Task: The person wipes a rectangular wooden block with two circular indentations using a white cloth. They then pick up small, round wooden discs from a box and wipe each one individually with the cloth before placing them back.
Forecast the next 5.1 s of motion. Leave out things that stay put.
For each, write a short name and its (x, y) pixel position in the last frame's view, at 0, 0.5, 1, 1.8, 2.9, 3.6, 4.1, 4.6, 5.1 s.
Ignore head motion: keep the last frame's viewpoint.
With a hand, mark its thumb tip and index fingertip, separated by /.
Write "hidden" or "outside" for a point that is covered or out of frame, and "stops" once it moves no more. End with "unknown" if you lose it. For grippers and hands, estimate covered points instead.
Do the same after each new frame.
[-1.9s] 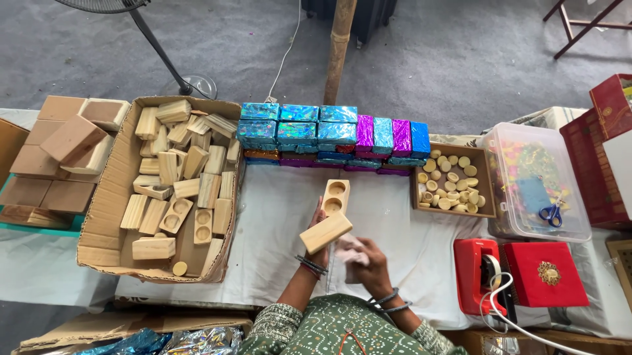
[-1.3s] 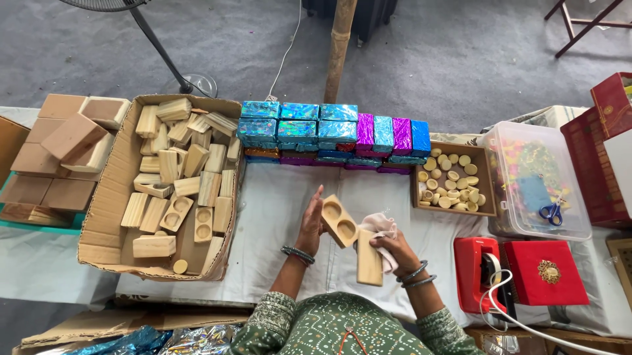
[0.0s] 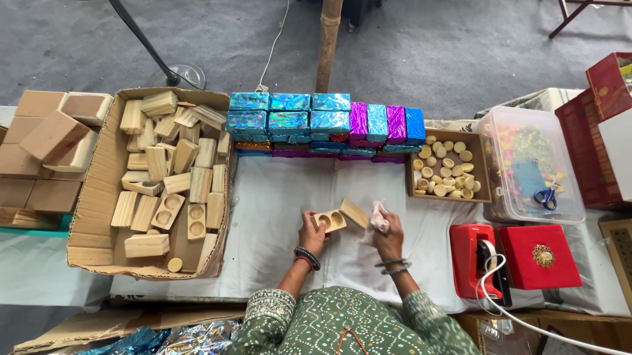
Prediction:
wooden two-well block with swivel lid: (333, 221) (333, 231) (340, 219) (329, 231) (325, 233) (328, 232) (339, 235) (345, 245) (331, 221)
white cloth: (378, 219) (364, 232) (360, 212) (355, 216) (362, 225) (378, 229) (384, 204) (376, 221) (399, 244)
left hand: (324, 221)/(315, 214) (326, 234)/(319, 224) (335, 233)/(332, 216) (327, 235)/(321, 224) (310, 226)/(317, 230) (315, 227)/(320, 226) (323, 229)/(333, 227) (336, 232)/(340, 233) (320, 217)/(322, 216)
right hand: (373, 224)/(379, 207) (366, 241)/(368, 215) (362, 233)/(359, 210) (361, 225)/(358, 205) (371, 232)/(357, 221) (378, 235)/(375, 222) (402, 207)/(377, 203) (376, 229)/(369, 219) (390, 242)/(388, 240)

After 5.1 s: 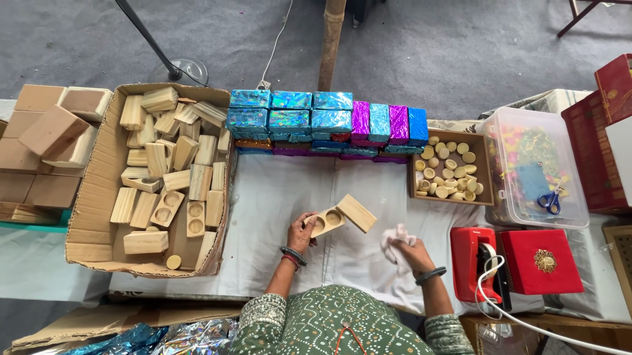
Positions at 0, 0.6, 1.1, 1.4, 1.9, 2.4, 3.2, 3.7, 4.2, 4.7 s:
wooden two-well block with swivel lid: (329, 220) (350, 238) (347, 239) (344, 230) (348, 218) (336, 228) (338, 221) (337, 225) (323, 223) (322, 217)
white cloth: (397, 243) (394, 210) (367, 231) (384, 229) (360, 231) (344, 240) (358, 226) (363, 215) (339, 224) (341, 224)
left hand: (317, 217)/(319, 215) (334, 233)/(339, 231) (335, 232)/(341, 232) (334, 229)/(336, 223) (340, 234)/(343, 221) (335, 217)/(333, 219) (325, 221)/(327, 210) (327, 219)/(336, 215) (315, 214)/(325, 206) (313, 213)/(321, 203)
right hand: (388, 240)/(387, 238) (392, 203)/(389, 199) (360, 220)/(359, 227) (372, 231)/(379, 230) (354, 233)/(353, 224) (353, 243)/(343, 233) (362, 232)/(360, 219) (354, 219)/(356, 213) (347, 231)/(342, 213) (341, 228)/(338, 224)

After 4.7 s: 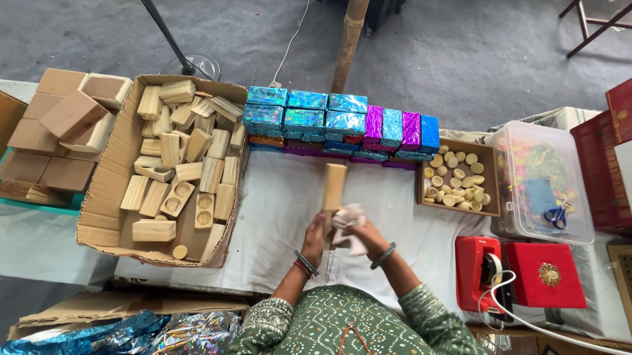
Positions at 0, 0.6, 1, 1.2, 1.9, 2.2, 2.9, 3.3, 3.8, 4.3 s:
wooden two-well block with swivel lid: (330, 219) (337, 212) (337, 215) (330, 220) (345, 238) (345, 237) (364, 212) (363, 232) (351, 210) (357, 224)
white cloth: (348, 227) (339, 240) (332, 246) (350, 240) (363, 214) (366, 218) (391, 229) (395, 216) (359, 229) (386, 215)
left hand: (321, 214)/(330, 205) (324, 208)/(336, 205) (330, 213)/(336, 210) (324, 210)/(332, 208) (337, 223)/(344, 225) (339, 220)/(338, 214) (339, 215)/(342, 200) (344, 215)/(358, 216) (335, 213)/(351, 212) (337, 220)/(348, 215)
right hand: (348, 231)/(345, 227) (334, 251)/(332, 243) (337, 255)/(330, 239) (347, 247)/(342, 242) (357, 208)/(350, 206) (358, 217)/(356, 209) (377, 232)/(378, 221) (390, 220)/(386, 214) (360, 251)/(354, 230) (384, 221)/(383, 206)

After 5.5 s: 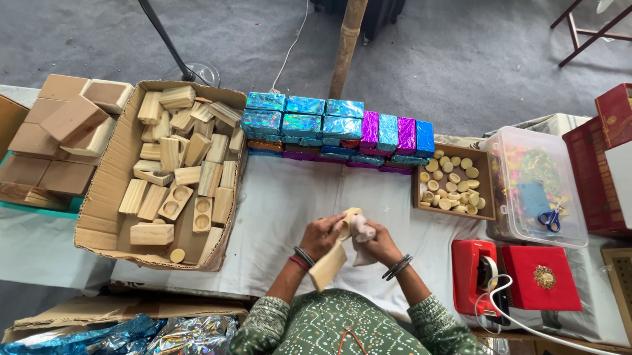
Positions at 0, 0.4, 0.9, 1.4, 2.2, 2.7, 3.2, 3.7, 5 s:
wooden two-well block with swivel lid: (344, 227) (342, 232) (338, 219) (340, 219) (332, 210) (338, 213) (336, 210) (338, 215) (366, 234)
white cloth: (361, 235) (353, 239) (363, 231) (336, 239) (354, 229) (332, 238) (344, 239) (325, 243) (389, 225)
left hand: (342, 223)/(345, 212) (342, 223)/(346, 219) (328, 214)/(332, 206) (326, 216)/(335, 220) (317, 209)/(329, 206) (320, 211)/(331, 207) (322, 210)/(332, 205) (321, 215)/(338, 217) (353, 225)/(360, 228)
right hand: (360, 238)/(357, 228) (365, 239)/(354, 224) (363, 236)/(362, 226) (345, 245)/(337, 228) (352, 230)/(350, 223) (333, 245)/(329, 231) (338, 239)/(336, 227) (327, 252)/(322, 231) (377, 229)/(380, 219)

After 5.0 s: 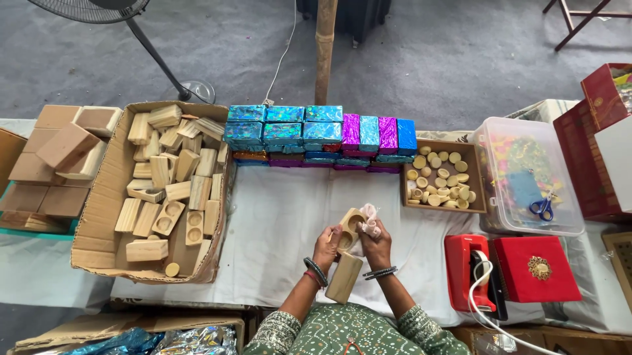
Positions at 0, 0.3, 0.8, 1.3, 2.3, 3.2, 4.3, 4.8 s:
wooden two-well block with swivel lid: (349, 232) (346, 229) (332, 223) (338, 220) (340, 233) (338, 224) (330, 222) (331, 225)
white cloth: (369, 222) (366, 229) (392, 237) (361, 227) (364, 231) (376, 219) (329, 227) (343, 226)
left hand: (335, 224)/(343, 227) (331, 226)/(346, 227) (326, 223)/(332, 225) (331, 219)/(336, 220) (346, 237)/(335, 228) (342, 231)/(343, 236) (326, 227)/(325, 213) (327, 231)/(324, 214)
right hand: (357, 226)/(361, 216) (358, 246)/(361, 226) (389, 241)/(385, 236) (352, 235)/(350, 226) (364, 243)/(355, 222) (378, 230)/(379, 208) (341, 237)/(329, 220) (346, 231)/(342, 220)

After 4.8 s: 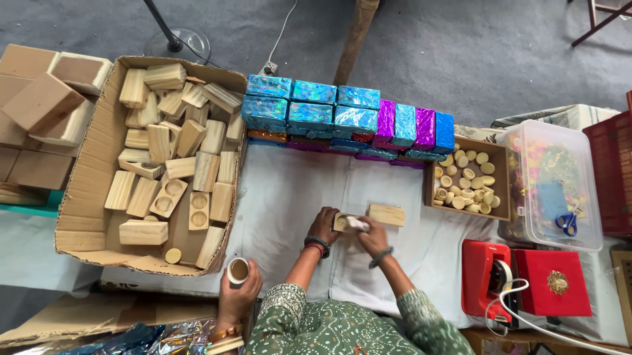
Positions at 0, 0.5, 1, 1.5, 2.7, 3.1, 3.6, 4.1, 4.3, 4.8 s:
white cloth: (357, 225) (366, 226) (349, 228) (361, 226) (352, 224) (367, 221) (403, 215) (399, 216) (400, 223) (366, 236)
right hand: (361, 231)/(357, 218) (363, 232)/(366, 218) (358, 236)/(355, 222) (363, 238)/(365, 221) (355, 237)/(357, 216) (366, 237)/(360, 224) (401, 223)/(405, 210) (399, 224)/(403, 206) (403, 221)/(413, 212) (376, 241)/(373, 228)

